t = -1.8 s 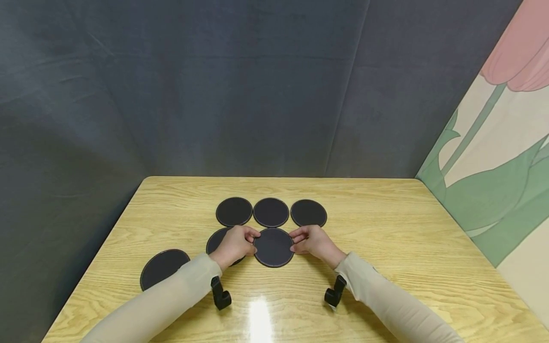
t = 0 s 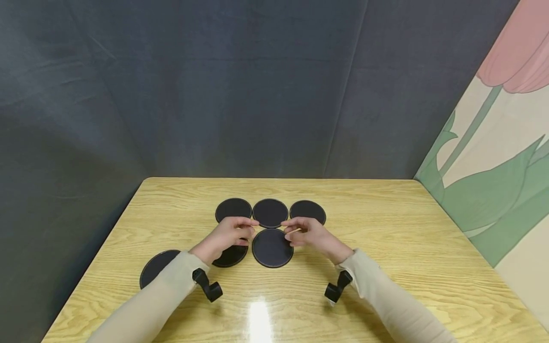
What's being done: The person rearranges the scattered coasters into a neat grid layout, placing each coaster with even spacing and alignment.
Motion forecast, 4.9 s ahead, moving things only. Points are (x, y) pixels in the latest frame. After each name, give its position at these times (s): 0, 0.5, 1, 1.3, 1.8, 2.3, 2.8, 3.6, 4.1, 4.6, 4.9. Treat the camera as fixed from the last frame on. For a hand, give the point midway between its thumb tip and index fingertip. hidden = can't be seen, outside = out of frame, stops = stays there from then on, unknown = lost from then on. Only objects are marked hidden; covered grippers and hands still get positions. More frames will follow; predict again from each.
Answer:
round black coaster: (162, 271) (162, 271) (162, 271) (162, 271) (162, 271) (162, 271) (162, 271) (162, 271) (169, 274) (172, 267) (177, 259)
left hand: (261, 227) (248, 220) (202, 217) (178, 225) (160, 243) (153, 254) (151, 259) (150, 264) (152, 264) (157, 259) (162, 253)
right hand: (290, 232) (273, 225) (250, 222) (230, 230) (206, 245) (201, 251) (198, 256) (191, 259) (187, 264) (193, 258) (198, 250)

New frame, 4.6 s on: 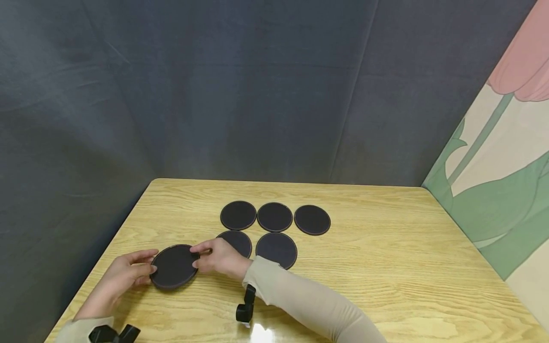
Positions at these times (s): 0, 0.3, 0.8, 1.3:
round black coaster: (174, 267) (179, 258) (195, 240) (225, 223)
left hand: (162, 258) (167, 252) (185, 233) (214, 215)
right hand: (197, 259) (202, 252) (220, 234) (252, 219)

